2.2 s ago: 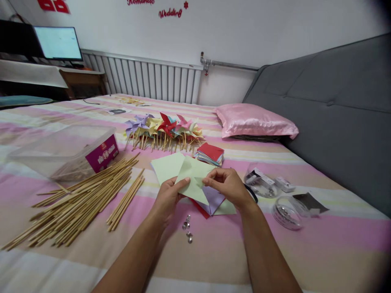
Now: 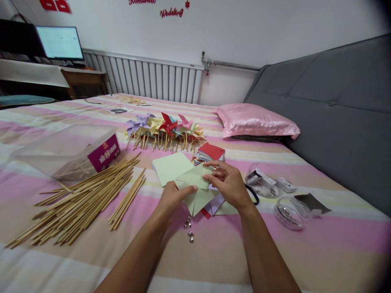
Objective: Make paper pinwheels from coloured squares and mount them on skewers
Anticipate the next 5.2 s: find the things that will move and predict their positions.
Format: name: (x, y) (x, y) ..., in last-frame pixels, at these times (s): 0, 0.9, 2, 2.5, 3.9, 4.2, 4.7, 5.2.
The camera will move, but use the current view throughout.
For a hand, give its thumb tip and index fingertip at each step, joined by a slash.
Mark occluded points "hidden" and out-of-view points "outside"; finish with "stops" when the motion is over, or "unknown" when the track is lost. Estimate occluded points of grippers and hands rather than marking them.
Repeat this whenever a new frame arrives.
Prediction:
light green paper pinwheel: (197, 187) (189, 179) (187, 175) (187, 175) (186, 175) (188, 175) (195, 175) (199, 189)
left hand: (198, 186)/(200, 179) (184, 176)/(181, 170) (189, 177)/(188, 176) (190, 177)/(189, 175) (187, 174)/(185, 172) (189, 175)/(187, 171) (187, 174)/(191, 177) (199, 187)/(200, 189)
right hand: (205, 175)/(204, 167) (199, 191)/(191, 185) (193, 179)/(195, 182) (194, 176)/(196, 179) (191, 177)/(203, 159) (191, 177)/(192, 177) (200, 173)/(200, 174) (202, 187)/(200, 185)

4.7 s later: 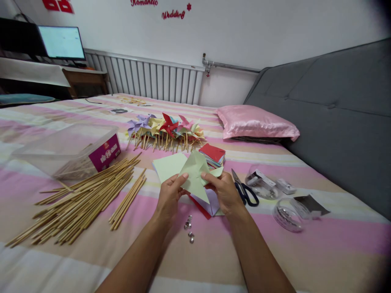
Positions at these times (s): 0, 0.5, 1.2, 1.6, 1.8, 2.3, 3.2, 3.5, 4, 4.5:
light green paper pinwheel: (196, 176) (200, 190) (197, 186) (198, 186) (198, 186) (186, 181) (184, 178) (184, 176) (185, 175) (187, 175)
left hand: (188, 174)/(192, 178) (200, 187)/(201, 189) (198, 185)/(198, 183) (200, 187)/(199, 185) (199, 186)/(199, 186) (188, 179)/(187, 179) (185, 177)/(184, 176) (186, 176)/(184, 176) (187, 177)/(187, 174) (189, 177)/(188, 176)
right hand: (201, 174)/(201, 175) (203, 187)/(200, 186) (200, 184)/(197, 180) (199, 184)/(199, 183) (199, 183)/(199, 183) (203, 173)/(207, 165) (190, 188)/(188, 188) (189, 182)/(190, 184) (191, 177)/(194, 182) (192, 175)/(196, 182)

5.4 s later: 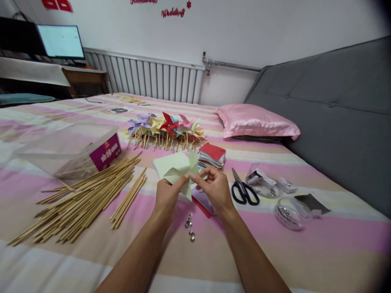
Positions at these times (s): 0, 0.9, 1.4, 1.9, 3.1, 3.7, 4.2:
light green paper pinwheel: (186, 174) (195, 177) (199, 185) (198, 185) (183, 176) (187, 174) (187, 173)
left hand: (190, 174)/(188, 174) (194, 177)/(194, 176) (199, 185)/(197, 189) (199, 186)/(197, 189) (185, 176)/(182, 181) (189, 176)/(187, 179) (191, 177)/(190, 178)
right hand: (192, 174)/(200, 176) (197, 175)/(198, 178) (201, 185)/(200, 184) (198, 185)/(199, 185) (188, 180)/(188, 183) (191, 176)/(193, 182) (192, 176)/(193, 182)

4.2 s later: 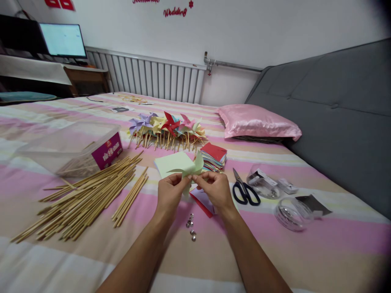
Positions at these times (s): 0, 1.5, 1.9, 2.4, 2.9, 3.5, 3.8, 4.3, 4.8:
light green paper pinwheel: (189, 173) (180, 171) (180, 171) (180, 171) (187, 173) stops
silver thumbtack: (188, 225) hidden hidden (193, 195) (198, 175) (191, 179) stops
left hand: (193, 176)/(192, 178) (182, 174)/(179, 178) (182, 174)/(179, 179) (182, 175)/(180, 180) (189, 178)/(187, 183) (192, 180)/(188, 186) (191, 182)/(188, 186) (192, 177)/(188, 180) (192, 177)/(187, 179)
right hand: (194, 176)/(195, 181) (195, 220)/(183, 224) (192, 210)/(183, 212) (196, 196)/(192, 192) (198, 180)/(199, 176) (195, 181)/(191, 178) (195, 180)/(188, 178) (194, 180)/(192, 177) (194, 180)/(193, 179)

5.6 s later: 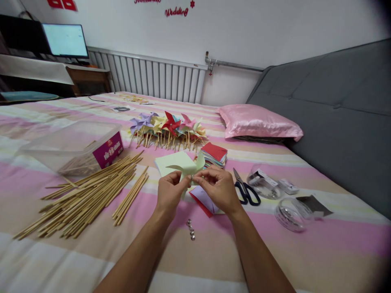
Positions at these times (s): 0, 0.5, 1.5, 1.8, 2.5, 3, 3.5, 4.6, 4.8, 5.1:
light green paper pinwheel: (190, 173) (191, 173) (195, 173) (193, 173) (202, 171) (200, 173) stops
left hand: (193, 177)/(190, 179) (193, 176)/(192, 177) (199, 180)/(196, 179) (194, 177)/(193, 181) (170, 168)/(169, 173) (121, 179)/(121, 181) (129, 179)/(122, 181) (135, 175)/(135, 176) (134, 173)/(137, 175) (136, 161)/(134, 159)
right hand: (195, 178)/(194, 178) (196, 176)/(203, 165) (195, 176)/(194, 174) (199, 175)/(196, 174) (204, 172)/(203, 167) (202, 175)/(201, 170) stops

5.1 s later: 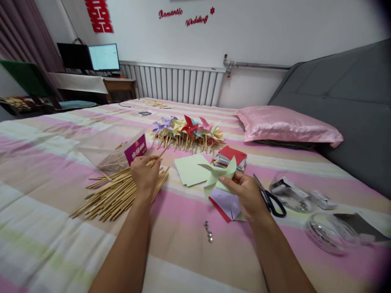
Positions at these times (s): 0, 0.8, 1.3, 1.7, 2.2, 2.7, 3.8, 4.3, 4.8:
light green paper pinwheel: (219, 175) (248, 166) (262, 164) (261, 179) (244, 175) (212, 177) stops
bamboo skewer: (158, 159) (197, 166) (222, 191) (217, 204) (212, 181) (198, 168) (200, 173) stops
left hand: (159, 159)/(157, 157) (204, 167)/(202, 165) (228, 194)/(235, 183) (229, 202)/(228, 192) (220, 183)/(222, 180) (196, 173)/(199, 167) (195, 178)/(202, 171) (196, 177)/(201, 172) (195, 179)/(199, 174)
right hand: (220, 177)/(218, 171) (245, 168)/(244, 166) (257, 167)/(256, 163) (259, 178)/(256, 175) (242, 175)/(238, 177) (222, 180)/(219, 177) (227, 177)/(217, 174) (226, 178)/(219, 175) (225, 177)/(222, 175)

